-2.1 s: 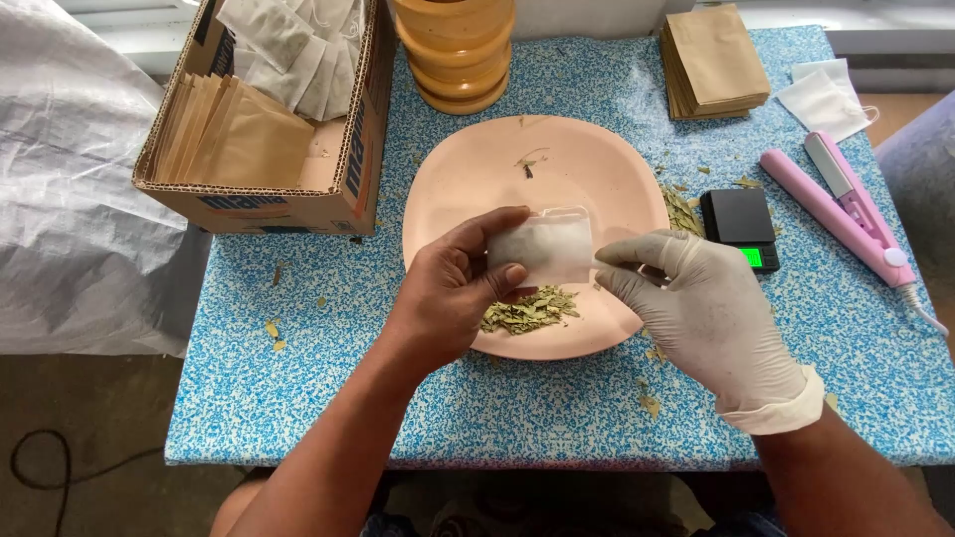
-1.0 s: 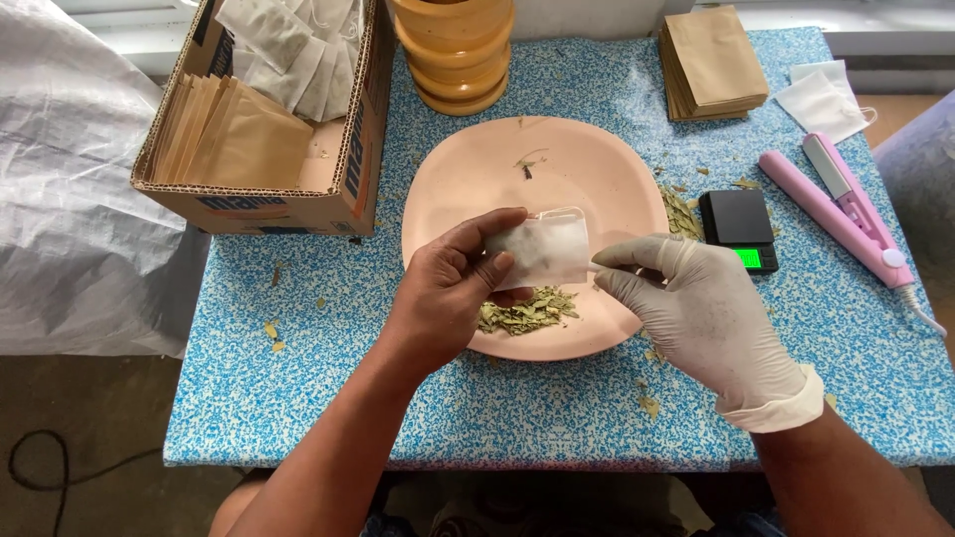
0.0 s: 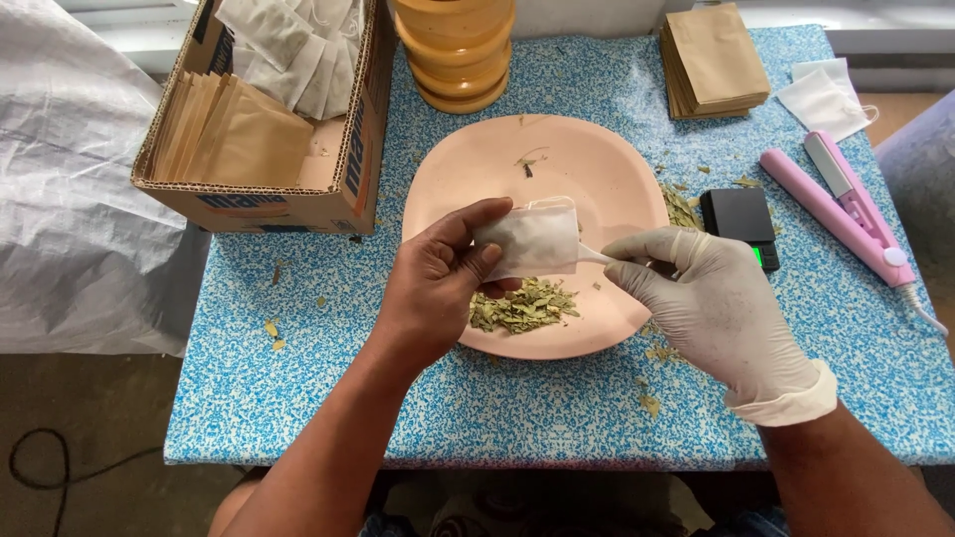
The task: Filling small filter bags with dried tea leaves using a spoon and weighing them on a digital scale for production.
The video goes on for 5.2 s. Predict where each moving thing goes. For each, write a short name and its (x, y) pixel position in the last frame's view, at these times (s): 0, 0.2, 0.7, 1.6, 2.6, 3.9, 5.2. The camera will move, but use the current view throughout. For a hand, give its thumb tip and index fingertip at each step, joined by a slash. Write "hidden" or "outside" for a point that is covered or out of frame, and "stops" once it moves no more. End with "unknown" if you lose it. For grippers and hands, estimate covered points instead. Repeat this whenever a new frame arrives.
white tea filter bag: (527, 240) (523, 238) (537, 253) (530, 248) (511, 266) (443, 220) (563, 248)
white plastic spoon: (594, 257) (594, 253) (592, 268) (595, 263) (576, 275) (555, 272) (579, 285)
left hand: (499, 251)/(509, 208) (495, 249)/(504, 203) (507, 259)/(521, 218) (513, 263)/(505, 193) (474, 281)/(505, 199) (486, 243)/(455, 169) (543, 256)/(542, 225)
right hand: (609, 272)/(604, 260) (612, 269)/(605, 256) (598, 282)/(595, 264) (606, 278)/(603, 262) (589, 291)/(585, 277) (581, 285)/(582, 269) (596, 264)/(595, 245)

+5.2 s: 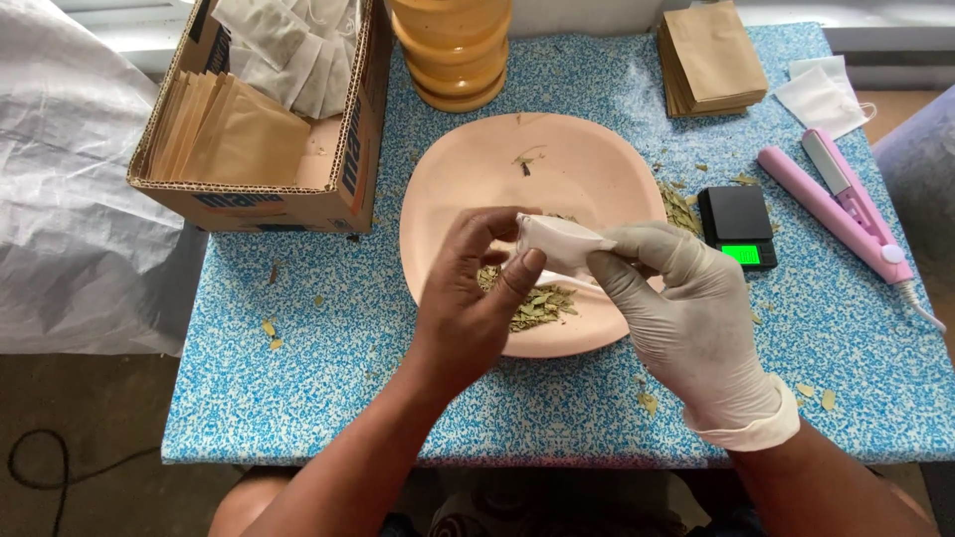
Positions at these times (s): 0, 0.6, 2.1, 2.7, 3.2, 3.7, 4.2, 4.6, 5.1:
white tea filter bag: (558, 246) (546, 271) (564, 267) (545, 280) (543, 278) (542, 278) (540, 283) (530, 268) (532, 263)
left hand: (537, 254)/(537, 224) (539, 271)/(528, 263) (523, 249)/(520, 244) (539, 269)/(523, 264) (509, 255)/(515, 276) (512, 250)/(502, 208) (532, 266)/(517, 223) (521, 258)/(505, 223) (540, 271)/(516, 217)
right hand: (591, 262)/(590, 243) (572, 277)/(570, 241) (588, 259)/(583, 236) (561, 279)/(558, 254) (568, 273)/(564, 249) (569, 275)/(566, 250) (564, 276)/(557, 253) (555, 286)/(544, 257) (550, 288)/(543, 260)

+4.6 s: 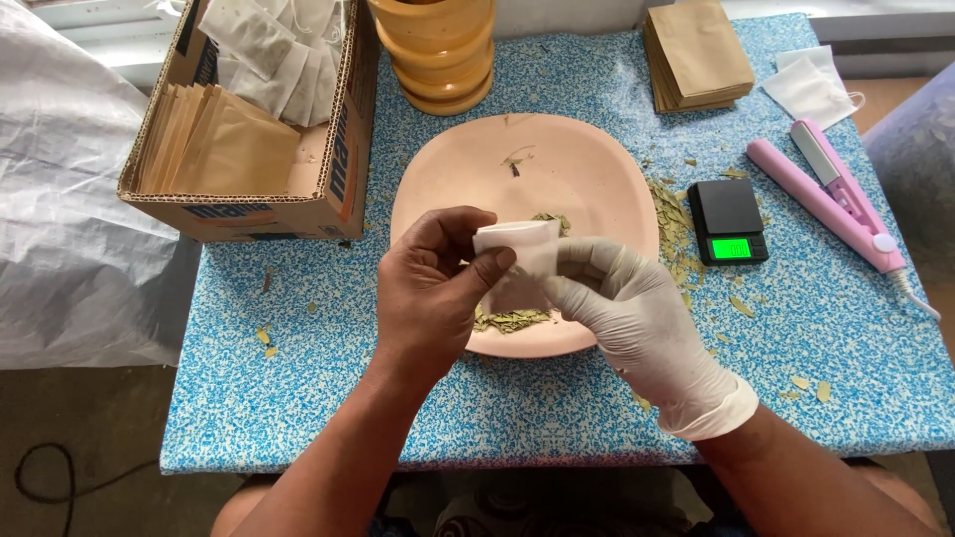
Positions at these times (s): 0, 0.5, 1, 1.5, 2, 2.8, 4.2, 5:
white tea filter bag: (519, 267) (521, 262) (522, 253) (523, 250) (534, 252) (530, 250) stops
left hand: (510, 258)/(493, 223) (528, 270)/(503, 216) (526, 268)/(518, 237) (527, 268)/(516, 234) (539, 268)/(529, 236) (537, 268)/(525, 235) (532, 265)/(521, 233) (530, 263)/(520, 233)
right hand: (544, 284)/(533, 255) (540, 287)/(532, 259) (546, 281)/(539, 252) (689, 208)/(678, 182) (782, 206)/(765, 196) (785, 217)/(731, 208) (777, 211)/(727, 206) (803, 227)/(756, 227)

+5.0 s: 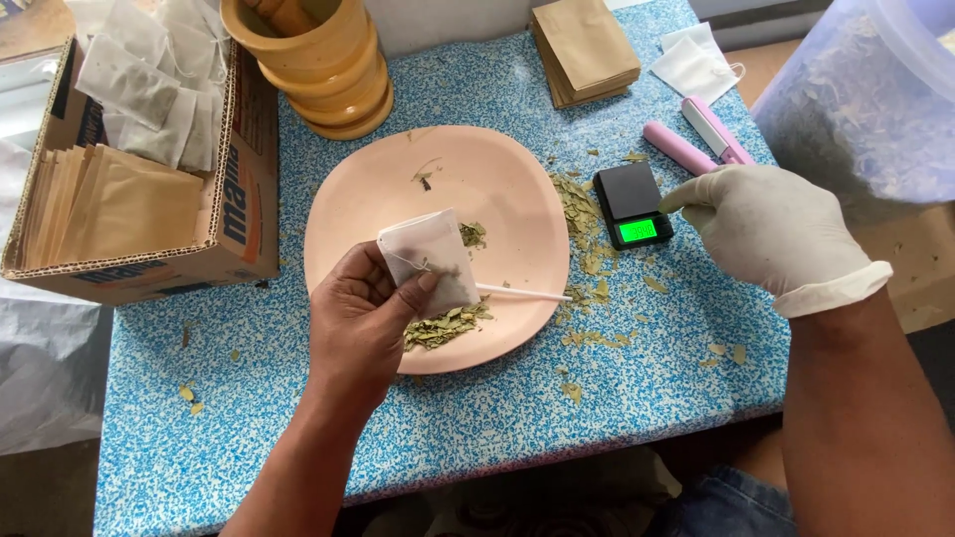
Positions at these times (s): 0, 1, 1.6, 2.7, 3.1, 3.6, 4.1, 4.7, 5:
white tea filter bag: (430, 263) (429, 263) (430, 263) (496, 222) (636, 152) (630, 178) stops
left hand: (435, 279)/(424, 250) (433, 278)/(423, 250) (434, 277)/(425, 251) (465, 297)/(435, 234) (446, 283)/(427, 232) stops
right hand: (696, 202)/(660, 207) (694, 209)/(660, 221) (697, 216)/(659, 222) (529, 251)/(525, 187) (660, 170)/(672, 125) (649, 191)/(650, 145) (680, 146)/(690, 123) (699, 145)/(695, 121) (696, 145)/(695, 121)

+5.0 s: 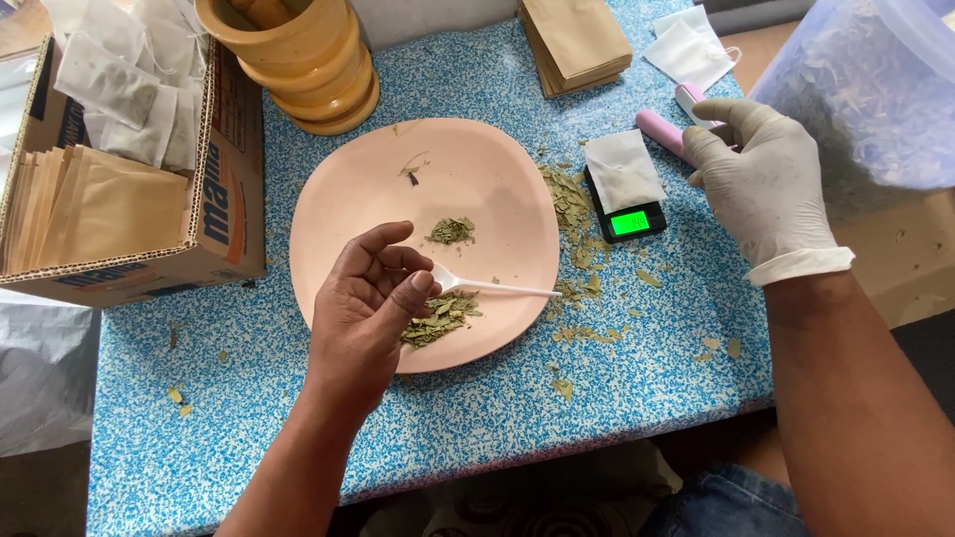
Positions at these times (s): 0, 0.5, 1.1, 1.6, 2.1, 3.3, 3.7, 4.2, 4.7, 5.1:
white tea filter bag: (622, 172) (622, 172) (622, 172) (622, 172) (624, 170) (326, 249) (321, 249) (372, 262) (415, 273) (402, 265)
white plastic spoon: (495, 286) (495, 286) (495, 286) (495, 286) (495, 286) (458, 281) (463, 269) (461, 203) (465, 256) (480, 247)
left hand: (427, 277)/(412, 231) (429, 276)/(413, 232) (424, 273)/(409, 230) (422, 272)/(407, 229) (416, 269)/(402, 226) (323, 248)/(331, 227) (316, 243)/(327, 243) (363, 266)/(360, 273) (399, 275)/(403, 258) (395, 297)/(380, 219)
right hand: (688, 133)/(687, 108) (690, 132)/(690, 109) (648, 139)/(658, 114) (643, 131)/(655, 108) (647, 130)/(649, 101) (463, 289)/(469, 253) (463, 285)/(480, 264) (486, 223)/(488, 193) (478, 266)/(476, 243) (497, 261)/(495, 234)

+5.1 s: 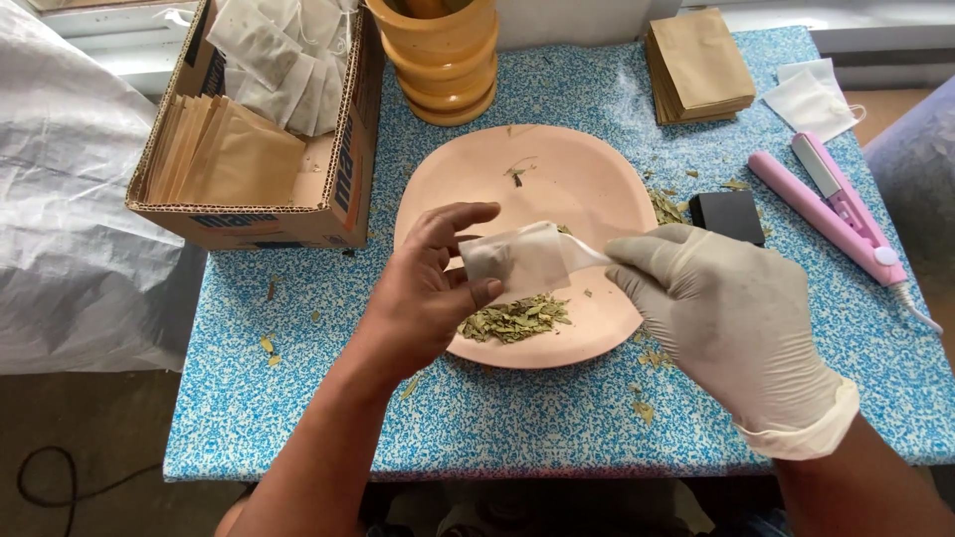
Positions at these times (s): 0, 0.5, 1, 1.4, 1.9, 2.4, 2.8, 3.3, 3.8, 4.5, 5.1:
white tea filter bag: (516, 261) (523, 251) (534, 270) (532, 265) (531, 265) (531, 257) (531, 258) (533, 260) (528, 263) (523, 257) (517, 260)
left hand: (500, 290)/(498, 214) (499, 275)/(497, 227) (502, 278)/(508, 231) (498, 273)/(506, 231) (501, 270)/(509, 229) (499, 270)/(502, 226) (501, 273)/(505, 227) (504, 277)/(511, 231) (500, 272)/(507, 236) (496, 270)/(496, 230) (489, 273)/(488, 228)
right hand: (610, 273)/(610, 247) (619, 265)/(624, 235) (601, 283)/(588, 261) (587, 285)/(579, 265) (584, 288)/(578, 268) (585, 288)/(582, 267) (584, 288)/(581, 267) (583, 287)/(579, 269) stops

